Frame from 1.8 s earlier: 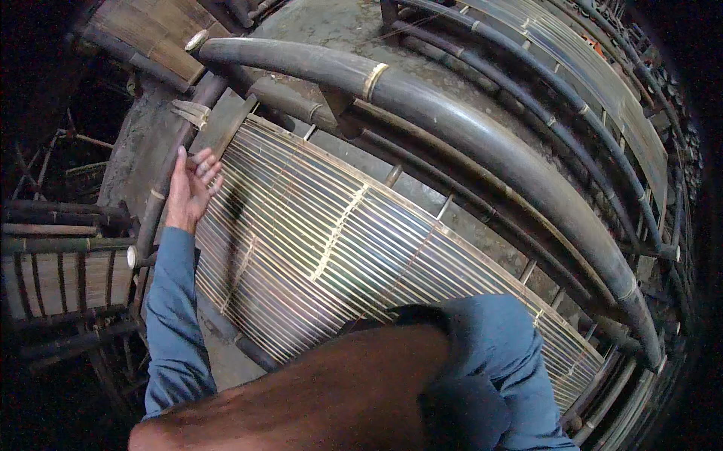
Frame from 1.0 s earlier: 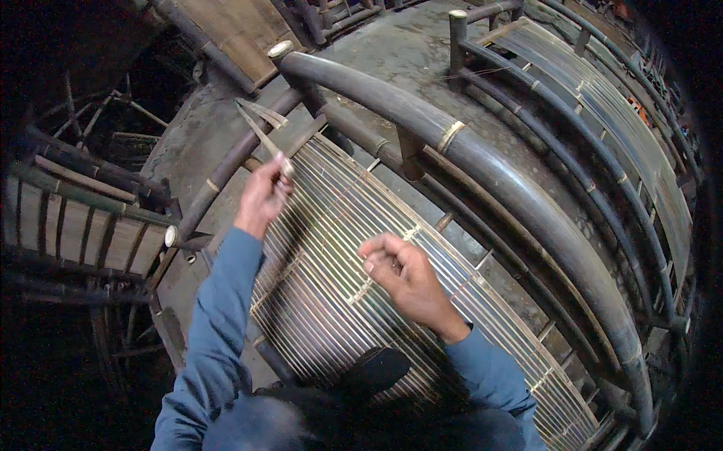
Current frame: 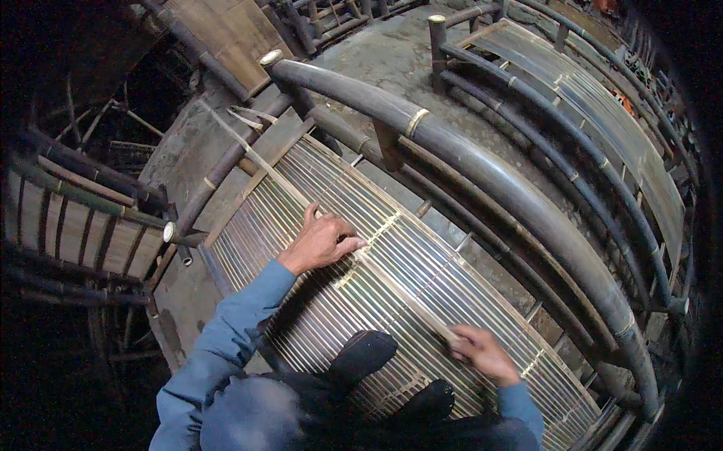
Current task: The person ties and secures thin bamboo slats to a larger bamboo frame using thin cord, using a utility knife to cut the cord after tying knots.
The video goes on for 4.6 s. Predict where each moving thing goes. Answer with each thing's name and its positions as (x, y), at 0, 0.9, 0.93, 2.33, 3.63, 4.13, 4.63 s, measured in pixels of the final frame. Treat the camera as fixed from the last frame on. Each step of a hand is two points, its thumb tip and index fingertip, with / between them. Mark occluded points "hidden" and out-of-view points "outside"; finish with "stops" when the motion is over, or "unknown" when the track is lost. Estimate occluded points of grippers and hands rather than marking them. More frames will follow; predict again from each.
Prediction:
long thin bamboo slat: (339, 239) (371, 282) (369, 284) (438, 253) (543, 334) stops
left hand: (356, 242)/(348, 227) (86, 239)/(87, 236) (79, 240)/(81, 238) (346, 176)/(355, 170) (444, 243)/(442, 232) (452, 234)/(437, 231) (449, 238)/(434, 233)
right hand: (452, 348)/(447, 334) (518, 380)/(521, 382) (518, 378)/(521, 380) (566, 405)/(567, 398) (584, 384)/(596, 387) (583, 386)/(593, 384) (583, 388)/(590, 386)

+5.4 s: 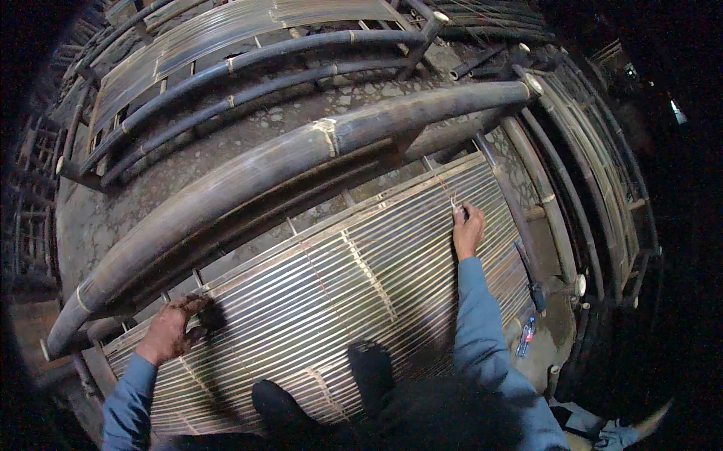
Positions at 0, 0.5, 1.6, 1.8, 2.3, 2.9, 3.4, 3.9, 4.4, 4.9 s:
thin reddish cord: (447, 193) (445, 201) (438, 190) (440, 191) (449, 192) (440, 171) (427, 175) (430, 178) (422, 173) (436, 176)
left hand: (200, 334)/(203, 302) (343, 293)/(350, 273) (424, 312)/(428, 302) (432, 254)/(436, 237) (433, 187)/(423, 186) (422, 173)/(415, 177) (420, 180)/(415, 185) (411, 177)/(407, 181) (419, 172)/(413, 173) (418, 171)/(411, 169)
right hand: (456, 212)/(466, 205) (465, 199)/(465, 203) (444, 199)/(448, 194) (451, 196)/(453, 187) (470, 179)/(465, 176) (457, 162)/(457, 160) (430, 168)/(433, 165) (430, 165)/(429, 164) (427, 176)/(421, 159) (454, 172)/(453, 170)

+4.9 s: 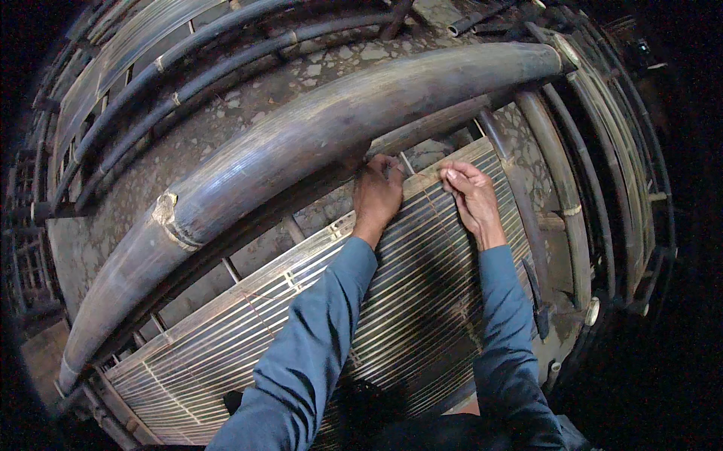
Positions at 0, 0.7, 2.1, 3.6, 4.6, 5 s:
thin reddish cord: (424, 174) (428, 198) hidden hidden hidden hidden
thin reddish cord: (252, 304) hidden (241, 289) (230, 263) (226, 266) (222, 283)
left hand: (398, 167)/(390, 162) (354, 349)/(354, 335) (216, 256)/(220, 254) (224, 269)/(228, 262) (219, 266)/(224, 261) (248, 284)/(244, 276)
right hand: (449, 169)/(447, 164) (390, 257)/(392, 251) (271, 273)/(267, 279) (247, 255)/(236, 240) (256, 251)/(255, 235) (225, 274)/(229, 260)

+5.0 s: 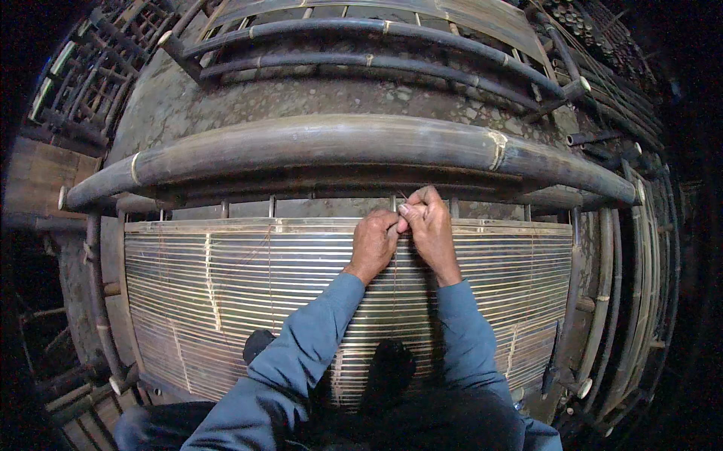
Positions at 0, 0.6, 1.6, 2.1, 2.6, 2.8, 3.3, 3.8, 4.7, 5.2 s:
thin reddish cord: (401, 209) (403, 223) (396, 214) (395, 217) (394, 222) (385, 223) (391, 232) hidden hidden hidden
thin reddish cord: (269, 237) (269, 237) (269, 237) (269, 237) (269, 237) (269, 237) (278, 240) (334, 283) (293, 205) (300, 210)
left hand: (404, 226)/(402, 218) (383, 204)/(384, 203) (383, 208)/(381, 207) (389, 212)/(381, 205) (385, 222)/(377, 213) (372, 220)/(365, 210) (274, 245)/(269, 240) (331, 303)/(335, 308) (280, 209)/(279, 209) (283, 209)/(281, 209)
right hand: (406, 204)/(414, 198) (431, 218)/(433, 222) (407, 208)/(403, 194) (397, 210)/(404, 190) (400, 219)/(396, 217) (403, 221)/(399, 224) (416, 245)/(414, 234) (314, 235)/(310, 238) (295, 210)/(296, 205) (298, 208)/(300, 207)

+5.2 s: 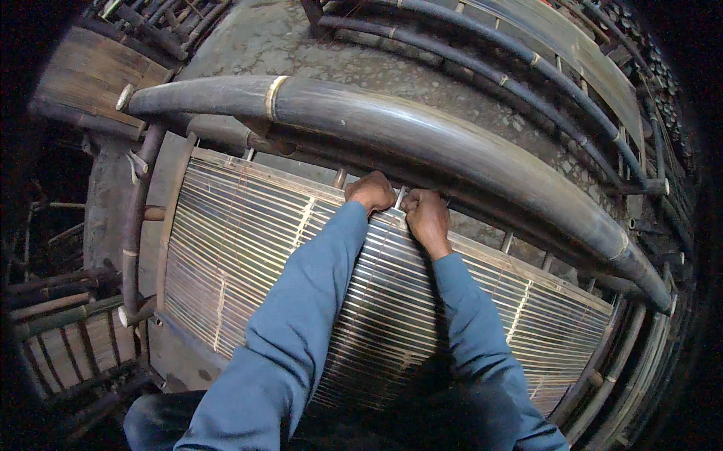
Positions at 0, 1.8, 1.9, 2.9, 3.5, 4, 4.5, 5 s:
thin reddish cord: (400, 202) (459, 252) (468, 258) (388, 222) hidden hidden hidden hidden
thin reddish cord: hidden hidden hidden (234, 183) (246, 174) (210, 191) (260, 164) (269, 165)
left hand: (386, 197)/(380, 194) (384, 188)/(381, 189) (387, 188)/(384, 187) (207, 217)/(202, 215) (251, 179)/(250, 179) (214, 192)/(215, 199) (242, 150)/(244, 150) (256, 157)/(256, 161)
right hand: (408, 203)/(408, 202) (541, 327)/(536, 333) (560, 335)/(553, 343) (554, 324)/(556, 320) (323, 261)/(327, 258) (226, 196)/(227, 189) (293, 169)/(304, 175) (286, 169)/(296, 167)

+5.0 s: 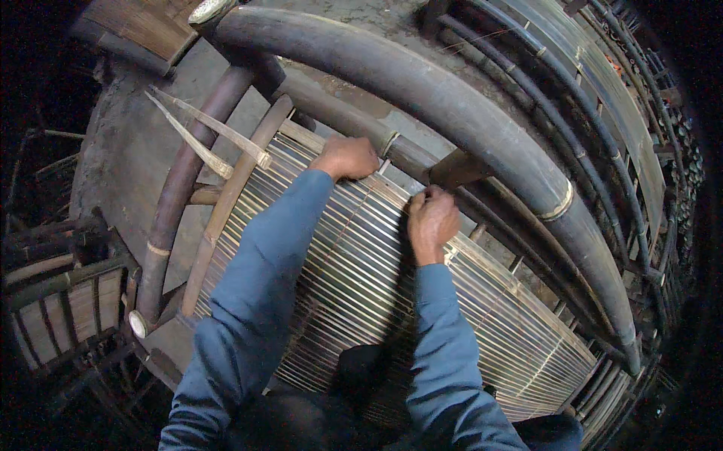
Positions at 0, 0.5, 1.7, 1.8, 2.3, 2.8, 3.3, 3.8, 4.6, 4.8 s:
long thin bamboo slat: (195, 144) (195, 144) (195, 144) (195, 144) (195, 144) (236, 213) (457, 262) (490, 296) (545, 313) (545, 310)
thin reddish cord: (395, 180) (378, 171) (412, 200) (411, 200) (369, 191) (369, 191) hidden hidden hidden hidden
left hand: (374, 161)/(364, 162) (373, 169)/(367, 170) (407, 204)/(412, 192) (409, 203)/(396, 202) (343, 301)/(338, 276) (225, 210)/(257, 203) (434, 237)/(444, 239) (482, 278)/(485, 281) (427, 228)/(430, 227) (425, 224)/(426, 221)
right hand: (420, 196)/(427, 196) (383, 167)/(397, 163) (428, 196)/(428, 191) (422, 194)/(422, 189) (230, 221)/(245, 189) (299, 264)/(299, 249) (592, 324)/(592, 311) (583, 327)/(574, 321) (579, 337)/(578, 330) (578, 334)/(577, 328)

